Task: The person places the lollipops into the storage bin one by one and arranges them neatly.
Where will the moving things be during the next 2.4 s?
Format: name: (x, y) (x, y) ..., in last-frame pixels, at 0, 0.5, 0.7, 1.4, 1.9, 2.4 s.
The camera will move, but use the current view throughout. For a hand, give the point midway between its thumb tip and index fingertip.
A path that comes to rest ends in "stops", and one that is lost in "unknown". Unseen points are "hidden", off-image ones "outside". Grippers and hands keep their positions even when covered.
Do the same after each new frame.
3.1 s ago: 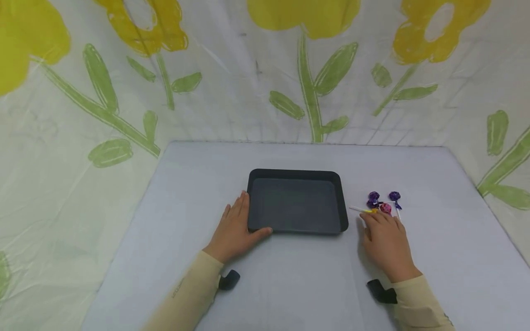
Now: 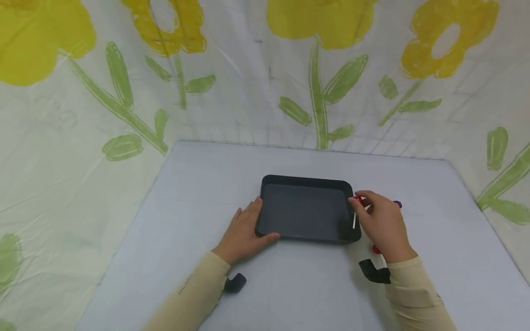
red lollipop: (357, 203) (350, 201) (348, 199) (317, 193) (303, 188) (293, 186)
right hand: (349, 199) (342, 196) (338, 192) (313, 186) (300, 182) (288, 181)

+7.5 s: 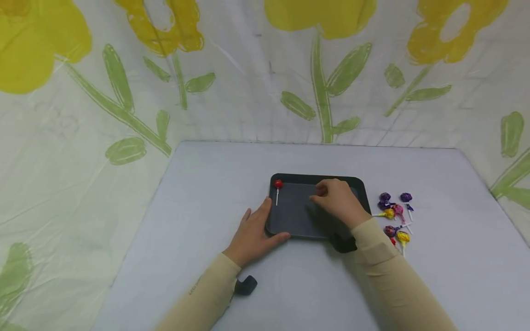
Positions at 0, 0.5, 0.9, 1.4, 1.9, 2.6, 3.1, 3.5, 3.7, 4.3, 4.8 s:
right hand: (310, 193) (317, 195) (323, 197) (334, 199) (343, 204) (357, 209) (371, 216) (380, 226) (381, 229) (383, 239) (385, 242)

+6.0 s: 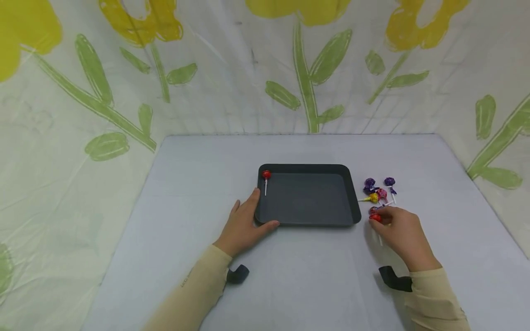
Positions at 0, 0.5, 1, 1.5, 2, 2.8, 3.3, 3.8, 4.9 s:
red lollipop: (376, 221) (372, 215) (358, 205) (348, 201) (332, 194) (314, 185) (299, 178) (288, 177) (277, 175)
right hand: (369, 220) (365, 212) (352, 202) (340, 200) (325, 193) (306, 183) (293, 175) (282, 174) (272, 174)

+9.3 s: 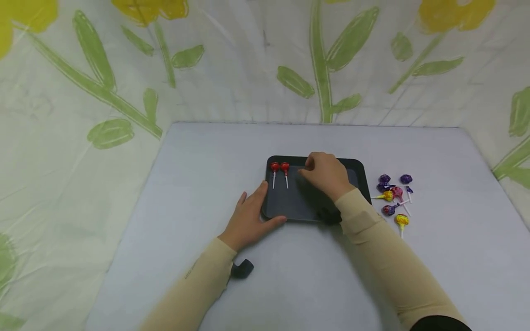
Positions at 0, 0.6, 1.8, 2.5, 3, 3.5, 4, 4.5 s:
right hand: (300, 170) (312, 173) (333, 180) (349, 186) (358, 189) (367, 195) (378, 200) (386, 205)

